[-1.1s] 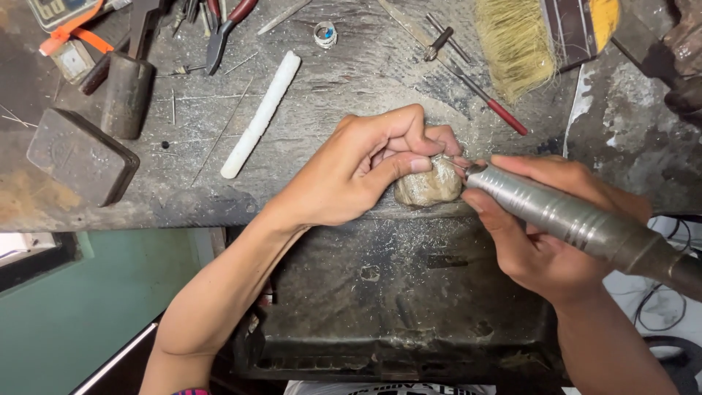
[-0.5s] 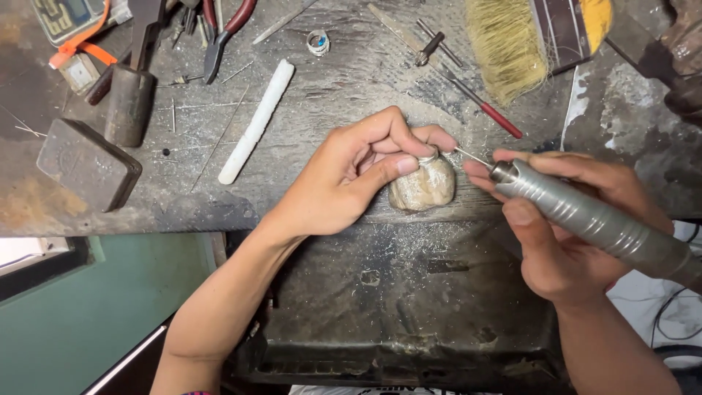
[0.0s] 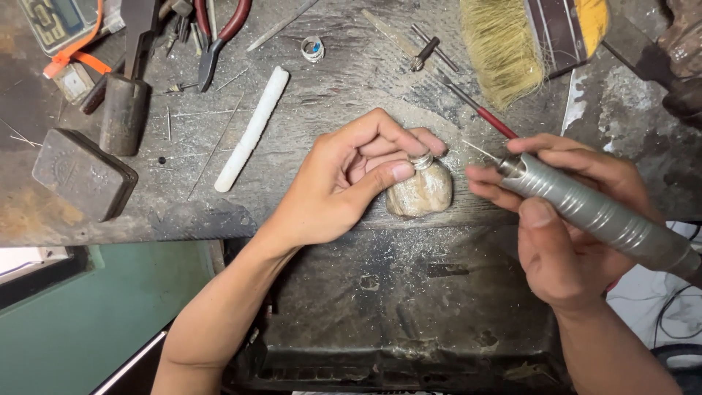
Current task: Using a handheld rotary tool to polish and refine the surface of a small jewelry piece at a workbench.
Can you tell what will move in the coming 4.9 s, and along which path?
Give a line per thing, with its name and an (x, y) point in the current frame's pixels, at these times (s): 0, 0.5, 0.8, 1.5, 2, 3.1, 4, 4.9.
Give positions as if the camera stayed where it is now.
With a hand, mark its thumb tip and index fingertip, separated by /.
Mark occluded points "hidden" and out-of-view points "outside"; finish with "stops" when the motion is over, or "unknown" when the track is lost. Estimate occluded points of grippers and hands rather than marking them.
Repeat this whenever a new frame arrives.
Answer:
silver rotary tool handpiece: (592, 212) (596, 160) (529, 98) (378, 46) (472, 53) (564, 211) (551, 213) (559, 223)
small silver ring: (421, 160) (408, 163) (396, 165) (387, 163) (393, 162) (421, 164) stops
left hand: (412, 167)/(418, 156) (408, 181)/(408, 135) (399, 182)/(398, 134) (381, 173)/(388, 140) (383, 167)/(395, 142) (409, 172)/(409, 177) (407, 170)/(408, 173) (407, 168)/(402, 177)
right hand: (535, 200)/(555, 157) (536, 162)/(549, 118) (458, 110)/(455, 66) (307, 77)/(306, 49) (394, 64)/(393, 16) (506, 198)/(557, 173) (466, 192)/(507, 168) (472, 199)/(509, 177)

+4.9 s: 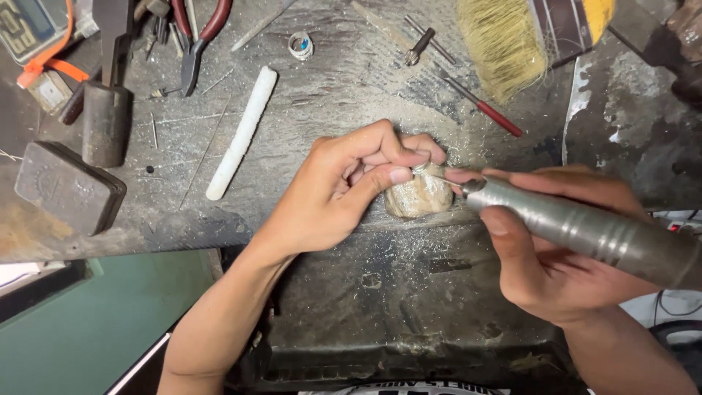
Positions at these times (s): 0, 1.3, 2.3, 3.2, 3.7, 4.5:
silver rotary tool handpiece: (570, 225) (570, 213) (571, 187) (578, 207) (572, 220) (565, 216)
small silver ring: (421, 169) (408, 148) (404, 147) (415, 166) (416, 167) (421, 169)
left hand: (408, 170)/(404, 180) (401, 152)/(409, 133) (396, 136)/(409, 127) (413, 180)/(423, 157) (411, 181)/(423, 159) (413, 178)/(407, 177)
right hand: (477, 201)/(516, 177) (505, 200)/(542, 169) (507, 178)/(541, 144) (506, 199)/(535, 163) (503, 214)/(540, 174) (495, 206)/(537, 170)

